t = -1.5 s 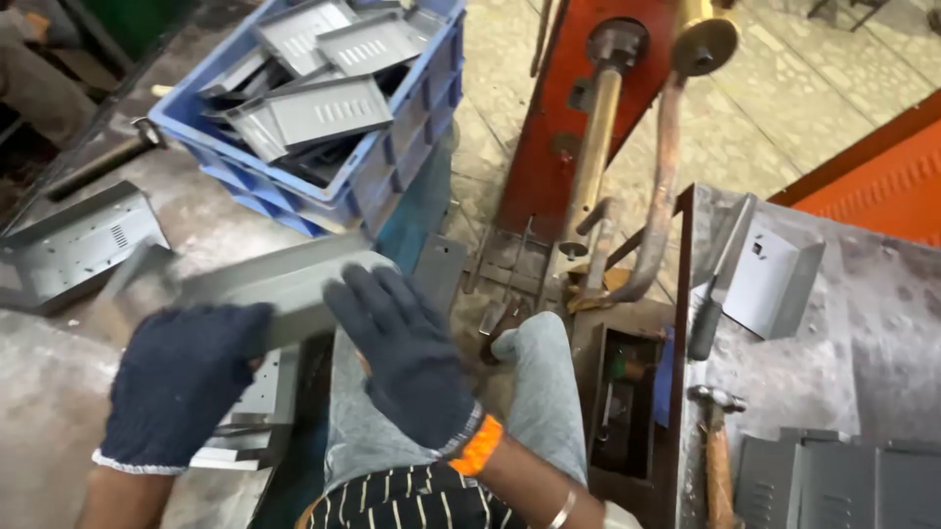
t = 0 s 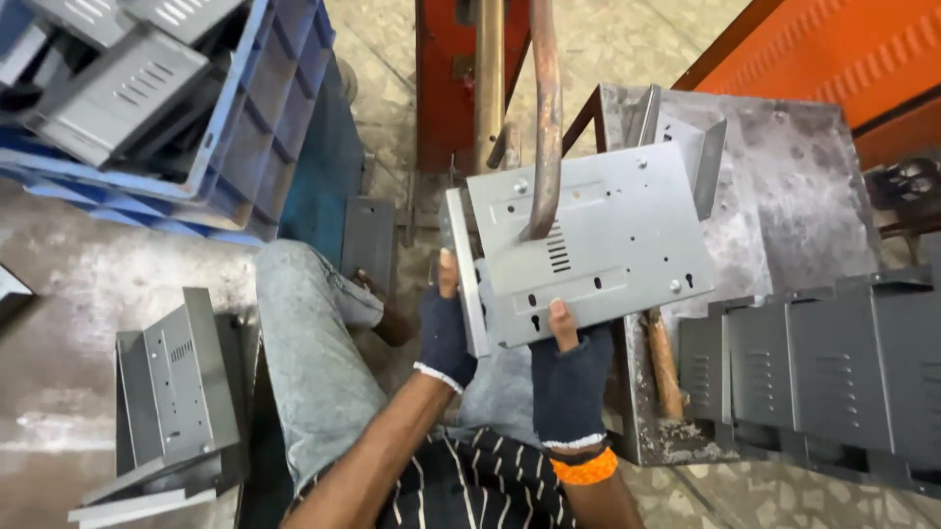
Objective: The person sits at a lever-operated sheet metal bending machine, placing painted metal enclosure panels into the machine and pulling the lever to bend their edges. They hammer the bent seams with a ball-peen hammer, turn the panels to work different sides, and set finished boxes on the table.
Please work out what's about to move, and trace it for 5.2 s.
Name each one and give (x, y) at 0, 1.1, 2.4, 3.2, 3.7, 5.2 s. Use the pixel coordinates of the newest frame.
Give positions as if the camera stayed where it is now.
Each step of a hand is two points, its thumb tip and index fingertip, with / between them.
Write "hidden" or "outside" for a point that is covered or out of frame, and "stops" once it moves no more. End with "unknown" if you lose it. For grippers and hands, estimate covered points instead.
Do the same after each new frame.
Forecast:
grey sheet metal enclosure body: (588, 242) (588, 153) (620, 166) (624, 220) (627, 203) (554, 157)
grey louvered end panel: (466, 272) (479, 182) (509, 193) (552, 304) (560, 306) (526, 272)
left hand: (442, 263)/(467, 292) (520, 273)/(452, 164) (480, 252)/(492, 233) (516, 238)/(536, 229) (516, 229)/(533, 220) (489, 255)/(466, 201)
right hand: (558, 313)/(569, 283) (540, 239)/(554, 216) (596, 222)/(590, 208) (644, 257)/(645, 241) (648, 252)/(644, 232) (604, 194)/(612, 171)

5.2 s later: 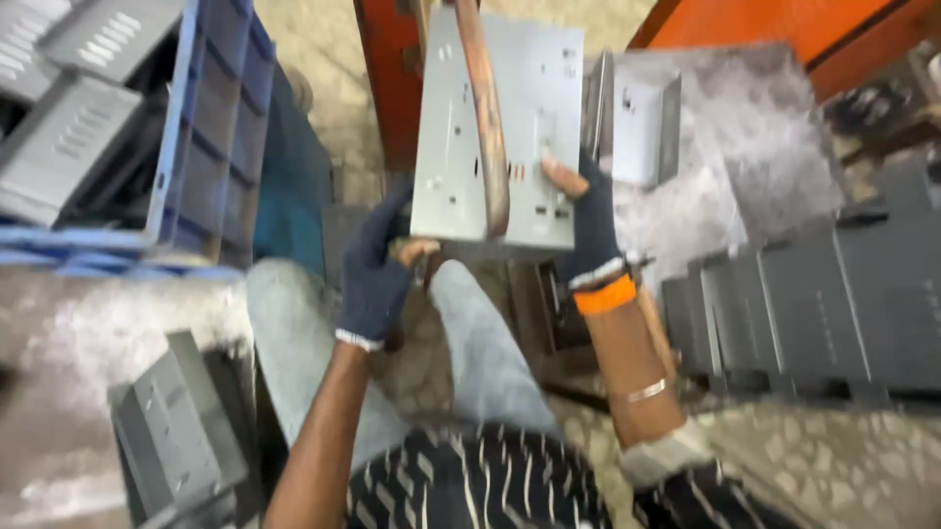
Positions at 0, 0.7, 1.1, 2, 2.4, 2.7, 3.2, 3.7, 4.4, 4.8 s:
grey sheet metal enclosure body: (500, 132) (488, 122) (522, 182) (487, 237) (487, 227) (493, 233) (499, 229) (496, 221) (569, 209) (564, 207)
grey louvered end panel: (488, 250) (451, 231) (438, 249) (439, 290) (438, 281) (424, 273) (424, 275) (419, 263) (457, 215) (456, 216)
wooden-handled ball-peen hammer: (657, 326) (657, 326) (657, 326) (575, 348) (553, 397) (584, 437) (602, 397) (665, 369) stops
left hand: (449, 238)/(418, 187) (408, 209)/(383, 167) (458, 235)/(434, 187) (451, 238)/(427, 263) (420, 252)/(420, 277) (403, 255)/(417, 259) (395, 253)/(411, 251) (400, 230)/(406, 251) (476, 234)/(454, 148) (475, 245)/(457, 159)
right hand: (554, 163)/(561, 140) (533, 165)/(524, 132) (533, 222)/(518, 205) (554, 319)/(562, 312) (517, 343)/(526, 336) (551, 385)/(564, 372) (560, 353)/(583, 331) (618, 252)/(638, 224) (535, 193)/(554, 218) (529, 182)/(554, 211)

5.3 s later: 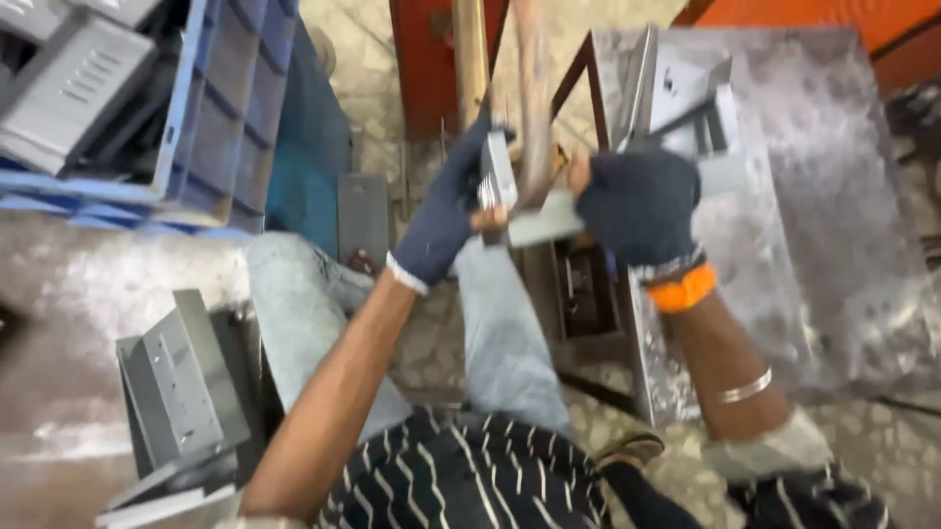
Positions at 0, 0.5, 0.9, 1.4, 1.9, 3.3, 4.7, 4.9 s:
grey sheet metal enclosure body: (610, 191) (621, 191) (588, 270) (405, 214) (403, 187) (431, 184) (830, 381) (830, 381)
grey louvered end panel: (497, 184) (500, 210) (476, 262) (540, 241) (548, 215) (546, 218) (750, 358) (750, 358)
left hand: (513, 224)/(495, 131) (453, 190)/(506, 148) (381, 237)/(432, 200) (483, 218)/(452, 231) (475, 179)/(455, 184) (503, 172)/(489, 170) (533, 327)/(548, 315) (343, 315)/(328, 298)
right hand: (576, 164)/(600, 192) (585, 183)/(598, 186) (564, 221)/(586, 267) (558, 279)/(577, 200) (523, 261)/(550, 169) (591, 207)/(573, 168) (662, 302)/(690, 297) (532, 302)/(542, 313)

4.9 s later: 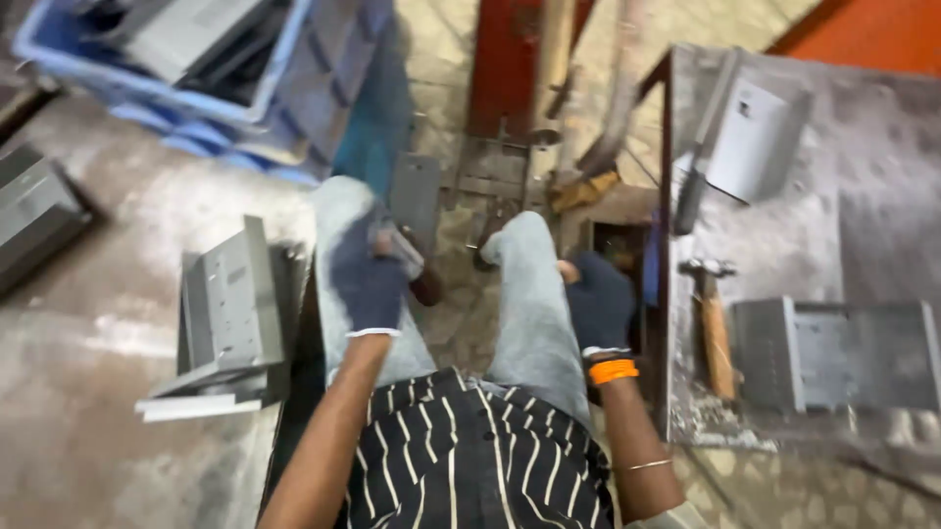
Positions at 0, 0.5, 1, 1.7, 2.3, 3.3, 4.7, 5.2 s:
grey sheet metal enclosure body: (235, 309) (179, 332) (262, 152) (878, 157) (666, 200) (689, 131) (701, 104) (706, 131)
grey louvered end panel: (191, 29) (191, 29) (191, 29) (336, 132) (519, 231) (544, 166) (554, 175) (603, 231)
left hand: (389, 239)/(378, 222) (232, 344)/(218, 314) (147, 92)/(131, 82) (314, 110)/(335, 101) (494, 210)/(517, 242) (584, 262)/(526, 139) (532, 134)/(515, 91) (571, 156)/(592, 141)
right hand: (562, 266)/(568, 280) (351, 308)/(342, 293) (369, 239)/(412, 208) (908, 215)/(902, 170) (619, 263)/(636, 252) (634, 216)/(642, 187) (672, 173)/(675, 146) (699, 177)/(698, 164)

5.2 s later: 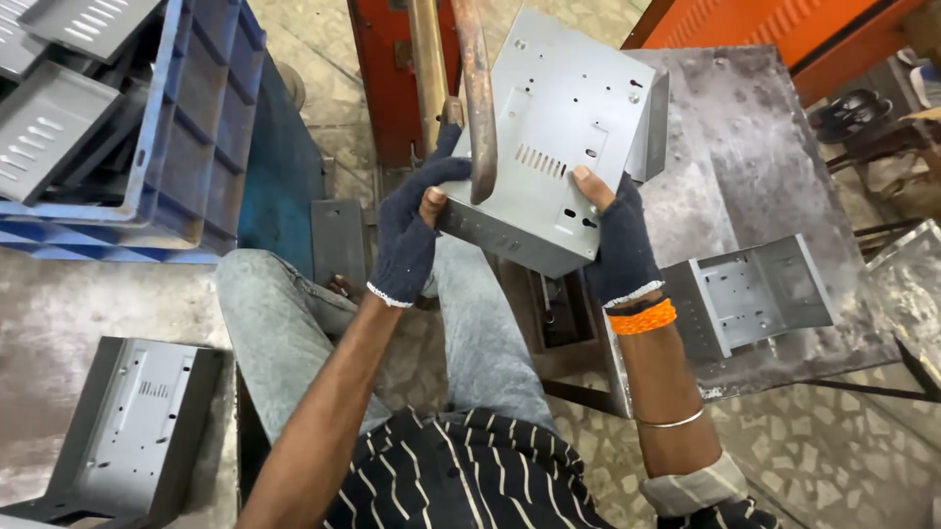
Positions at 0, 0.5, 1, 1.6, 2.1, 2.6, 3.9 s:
grey sheet metal enclosure body: (556, 140) (550, 135) (534, 108) (501, 95) (498, 91) (474, 102) (495, 212)
grey louvered end panel: (507, 242) (509, 240) (528, 217) (536, 199) (493, 213) (462, 222) (443, 262)
wooden-handled ball-peen hammer: (635, 290) (635, 290) (635, 290) (635, 290) (635, 290) (635, 290) (651, 301)
left hand: (450, 180)/(470, 160) (456, 185)/(470, 173) (471, 188)/(473, 148) (502, 204)/(453, 160) (453, 209)/(415, 150) (419, 215)/(387, 157) (428, 197)/(422, 249)
right hand: (584, 171)/(584, 158) (578, 181)/(571, 166) (592, 127)/(585, 116) (561, 118)/(553, 102) (557, 126)/(555, 104) (545, 132)/(527, 111) (625, 275)/(645, 265)

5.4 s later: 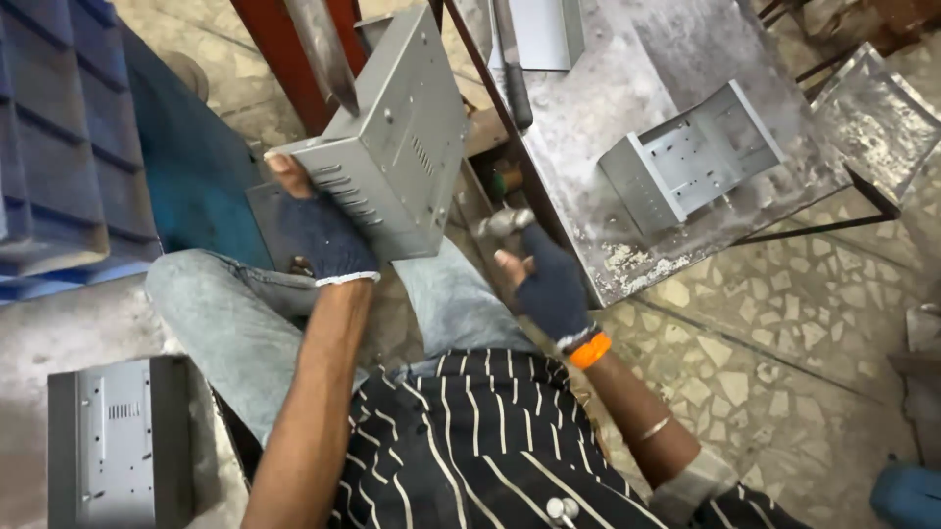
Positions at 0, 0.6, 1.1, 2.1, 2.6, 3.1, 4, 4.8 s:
grey sheet metal enclosure body: (404, 132) (394, 135) (454, 93) (456, 93) (455, 68) (439, 152) (242, 127) (240, 124)
grey louvered end panel: (346, 198) (314, 182) (337, 127) (348, 128) (352, 119) (340, 201) (392, 114) (383, 113)
wooden-handled ball-peen hammer: (518, 250) hidden hidden (518, 190) stops
left hand: (285, 150)/(306, 148) (286, 129)/(298, 162) (361, 144)/(299, 47) (373, 137)/(312, 43) (292, 103)/(327, 63) (277, 202)/(283, 159) (330, 127)/(318, 124) (326, 129)/(320, 127)
right hand: (491, 252)/(511, 211) (451, 95)/(451, 71) (419, 94)/(435, 101) (413, 77)/(442, 99) (415, 73)/(435, 85) (402, 125)/(449, 176) (371, 148)/(376, 58) (368, 145)/(371, 72)

